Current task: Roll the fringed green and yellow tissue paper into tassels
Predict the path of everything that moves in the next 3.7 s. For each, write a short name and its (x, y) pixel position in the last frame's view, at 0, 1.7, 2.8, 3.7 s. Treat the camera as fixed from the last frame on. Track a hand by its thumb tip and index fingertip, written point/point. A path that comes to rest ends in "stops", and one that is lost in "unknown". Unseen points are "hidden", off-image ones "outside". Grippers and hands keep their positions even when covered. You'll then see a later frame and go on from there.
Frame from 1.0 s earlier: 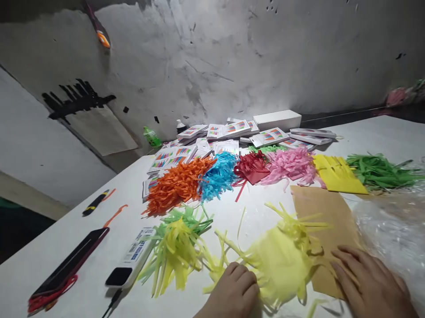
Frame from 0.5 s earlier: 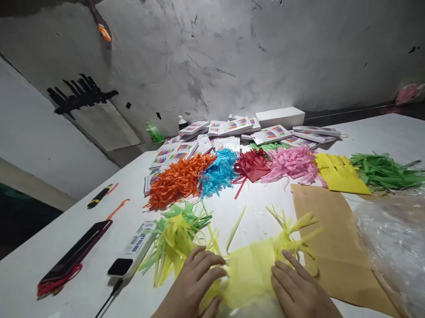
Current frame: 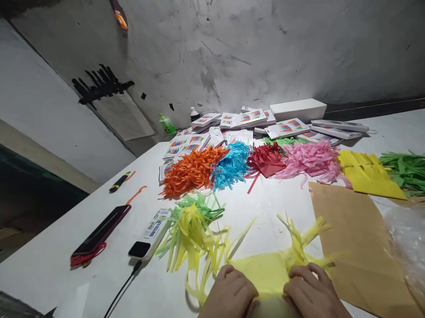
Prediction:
yellow fringed tissue paper sheet: (262, 276) (263, 286) (258, 292) (259, 290)
left hand: (254, 293)/(254, 299) (247, 291)/(249, 294) (252, 283)/(252, 297) (256, 285)/(251, 295)
right hand: (293, 279)/(288, 296) (291, 287)/(283, 297) (277, 289)/(271, 302) (280, 286)/(264, 287)

